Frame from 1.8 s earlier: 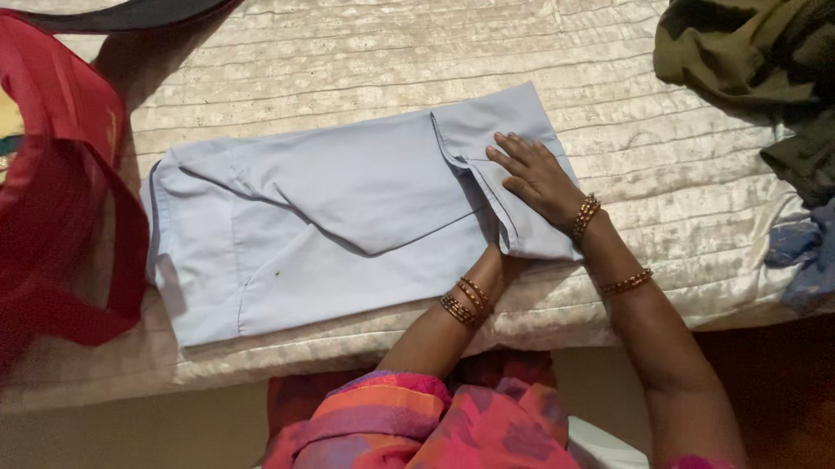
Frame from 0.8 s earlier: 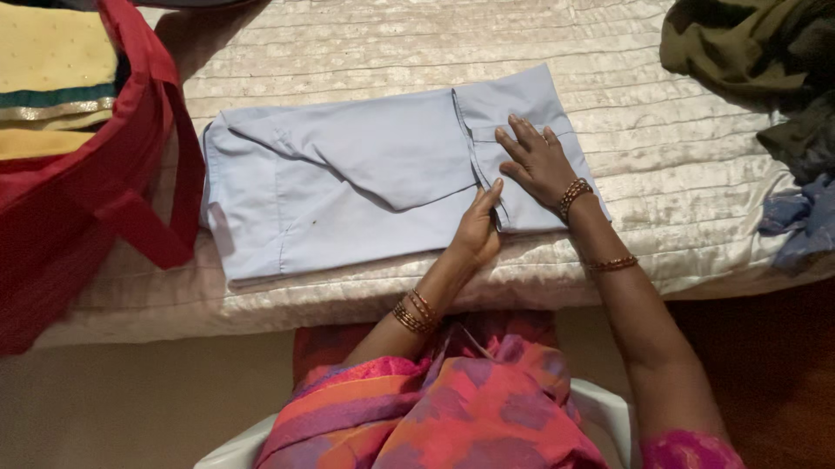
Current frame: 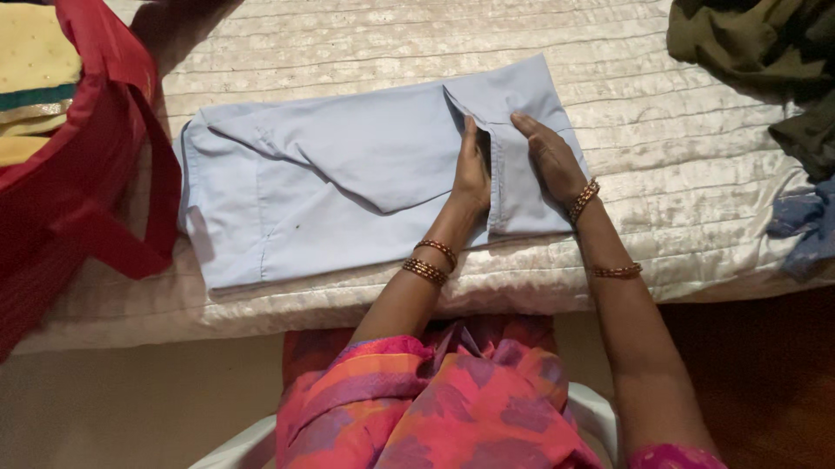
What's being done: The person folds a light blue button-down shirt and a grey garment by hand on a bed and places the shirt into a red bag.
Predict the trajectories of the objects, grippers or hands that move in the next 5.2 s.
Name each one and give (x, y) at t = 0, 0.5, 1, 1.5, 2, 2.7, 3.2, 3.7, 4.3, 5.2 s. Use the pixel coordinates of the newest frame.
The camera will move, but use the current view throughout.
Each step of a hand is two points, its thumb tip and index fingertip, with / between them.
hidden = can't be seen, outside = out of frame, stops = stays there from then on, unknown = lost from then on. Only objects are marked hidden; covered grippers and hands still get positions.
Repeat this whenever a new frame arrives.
left hand: (469, 118)/(505, 112) (468, 119)/(488, 139) (474, 110)/(458, 113) (514, 137)/(488, 112) (500, 139)/(481, 112) (498, 140)/(481, 110) (460, 111)/(444, 82) (446, 93)/(410, 80) (391, 92)/(384, 77) (409, 167)/(407, 133)
right hand: (533, 135)/(514, 118) (515, 150)/(498, 131) (497, 165)/(491, 130) (488, 169)/(495, 134) (512, 147)/(508, 119) (556, 63)/(570, 49) (469, 115)/(478, 86) (487, 102)/(498, 76) (430, 143)/(423, 112) (445, 199)/(464, 158)

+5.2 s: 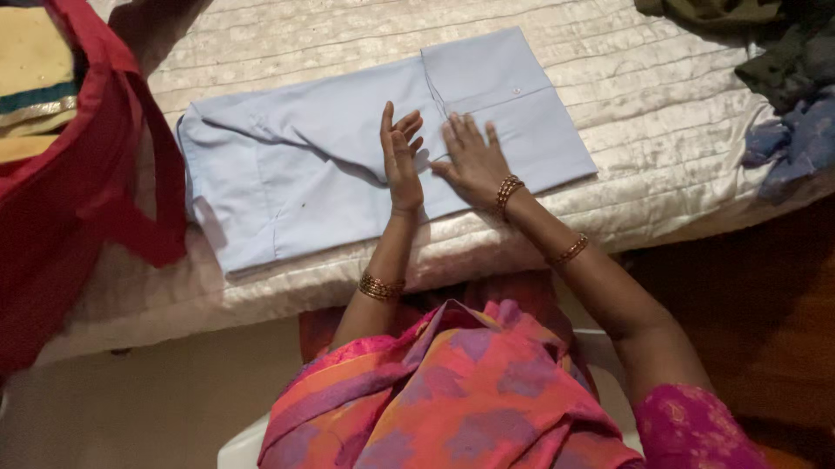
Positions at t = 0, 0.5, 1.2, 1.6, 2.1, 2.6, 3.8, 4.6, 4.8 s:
light blue button-down shirt: (381, 151) (383, 147) (387, 144) (376, 147) (388, 144) (395, 150) (338, 165) (327, 172) (329, 168)
left hand: (393, 133)/(388, 104) (447, 177)/(442, 153) (483, 202)/(473, 199) (477, 157)/(467, 132) (482, 143)/(463, 110) (480, 153)/(461, 120) (363, 141)/(378, 126) (336, 137)/(297, 107) (365, 110)/(340, 79)
right hand: (431, 166)/(445, 126) (527, 164)/(541, 134) (507, 162)/(506, 136) (461, 217)/(458, 178) (518, 168)/(517, 146) (571, 106)/(580, 87) (427, 162)/(425, 126) (401, 216)/(391, 177) (392, 261)/(372, 216)

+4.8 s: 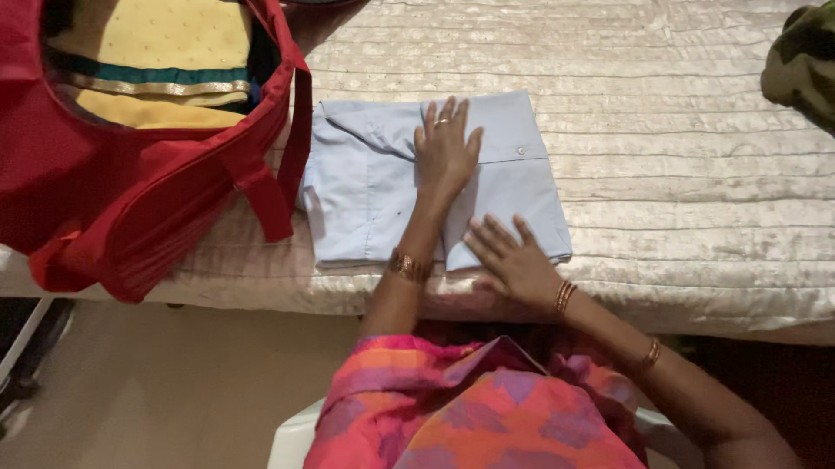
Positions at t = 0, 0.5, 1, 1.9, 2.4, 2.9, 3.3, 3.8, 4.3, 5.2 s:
light blue button-down shirt: (434, 181) (438, 186) (429, 192) (432, 188) (430, 186) (432, 193) (435, 188) (452, 184) (490, 171) (500, 178)
left hand: (479, 134)/(462, 102) (483, 136)/(468, 116) (443, 107)/(415, 90) (445, 122)/(433, 81) (442, 111)/(420, 68) (456, 123)/(436, 103) (495, 180)/(494, 158) (535, 263)/(548, 246) (556, 274)/(555, 236) (612, 256)/(597, 212)
right hand: (475, 280)/(465, 234) (519, 146)/(504, 129) (507, 105)/(506, 88) (516, 115)/(531, 83) (519, 107)/(524, 74) (503, 115)/(499, 97) (516, 116)/(528, 84) (560, 123)/(583, 78) (610, 173)/(615, 141) (540, 302)/(537, 254)

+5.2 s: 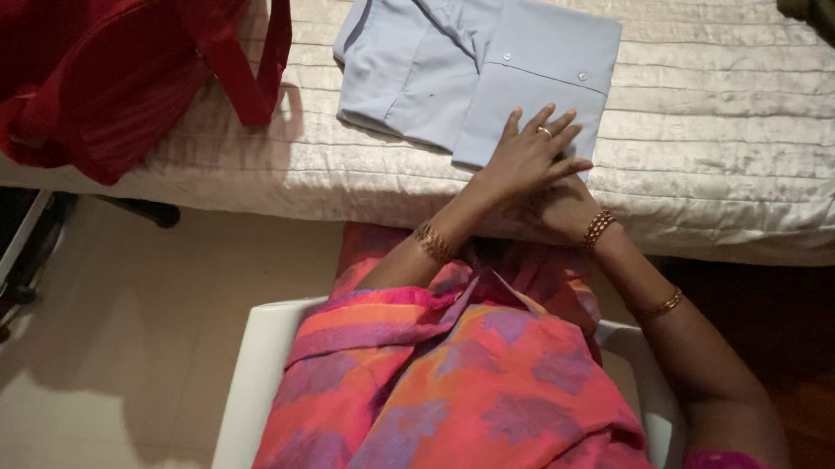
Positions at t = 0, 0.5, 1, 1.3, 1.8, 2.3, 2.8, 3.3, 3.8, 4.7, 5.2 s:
light blue button-down shirt: (476, 81) (479, 86) (475, 83) (473, 83) (474, 87) (408, 44) (389, 52) (380, 50) (384, 44) (483, 72) (473, 102)
left hand: (583, 168)/(575, 125) (520, 124)/(508, 79) (457, 95)/(427, 66) (550, 207)/(556, 145) (554, 185)/(578, 147) (345, 59)/(357, 50) (352, 89)/(352, 84) (441, 143)/(390, 80) (376, 113)/(384, 92) (374, 80)/(385, 64) (361, 97)/(318, 70)
right hand: (507, 213)/(509, 167) (504, 214)/(502, 163) (506, 210)/(502, 164) (617, 125)/(611, 97) (623, 130)/(622, 110) (613, 138)/(611, 118) (607, 140)/(605, 121) (601, 134)/(601, 115) (593, 140)/(592, 123) (636, 126)/(630, 110) (600, 138)/(614, 110)

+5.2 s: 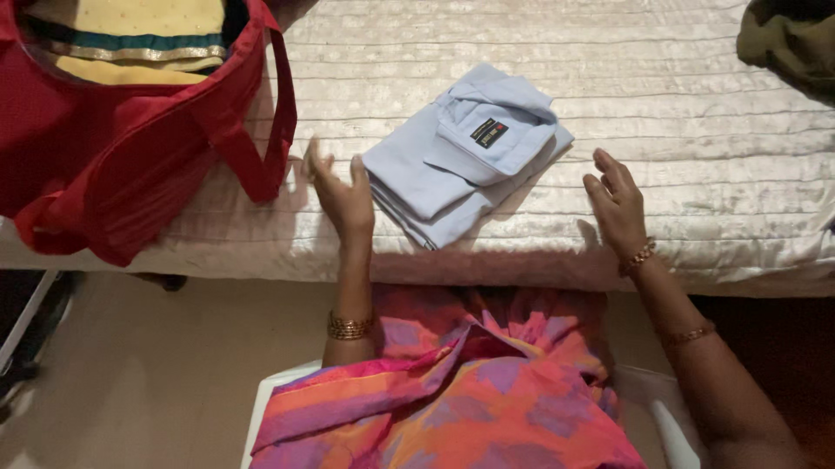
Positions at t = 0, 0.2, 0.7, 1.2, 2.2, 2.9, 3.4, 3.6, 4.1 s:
light blue button-down shirt: (465, 154) (459, 154) (457, 146) (468, 152) (526, 152) (522, 158) (522, 154) (520, 153) (536, 144)
left hand: (360, 158)/(319, 137) (427, 123)/(406, 99) (401, 151)/(371, 131) (402, 172)/(371, 149) (439, 182)/(435, 176) (464, 158)/(443, 122) (480, 150)/(464, 112) (461, 158)/(455, 151) (493, 156)/(480, 145)
right hand: (587, 177)/(597, 150) (551, 137)/(564, 107) (502, 134)/(514, 105) (533, 155)/(538, 136) (595, 114)/(592, 105) (576, 132)/(579, 116) (579, 127)/(587, 122) (582, 126)/(590, 115) (542, 168)/(535, 148)

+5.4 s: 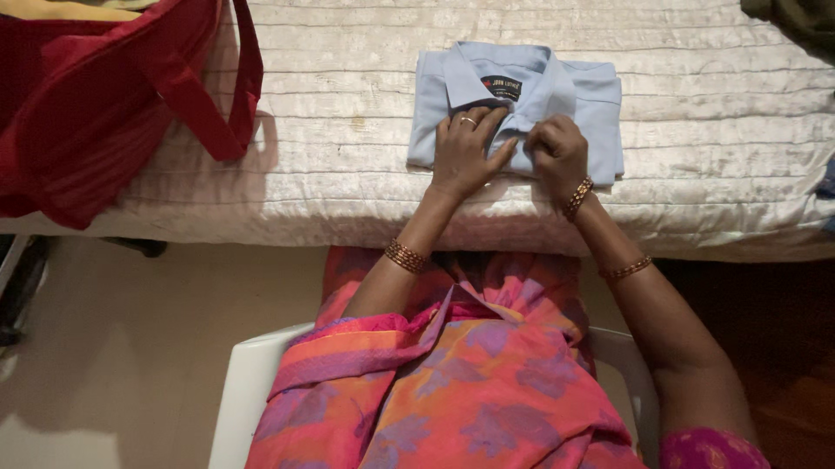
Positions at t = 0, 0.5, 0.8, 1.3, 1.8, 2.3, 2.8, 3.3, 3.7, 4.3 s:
left hand: (514, 143)/(502, 108) (501, 135)/(492, 123) (505, 137)/(497, 117) (501, 134)/(495, 118) (502, 137)/(495, 121) (502, 154)/(499, 129) (497, 161)/(490, 130) (465, 99)/(449, 70) (403, 75)/(388, 54) (408, 122)/(393, 93)
right hand: (531, 137)/(532, 143) (531, 132)/(543, 124) (539, 117)/(536, 87) (573, 121)/(570, 78) (578, 77)/(592, 57) (487, 143)/(471, 121) (492, 128)/(491, 100) stops

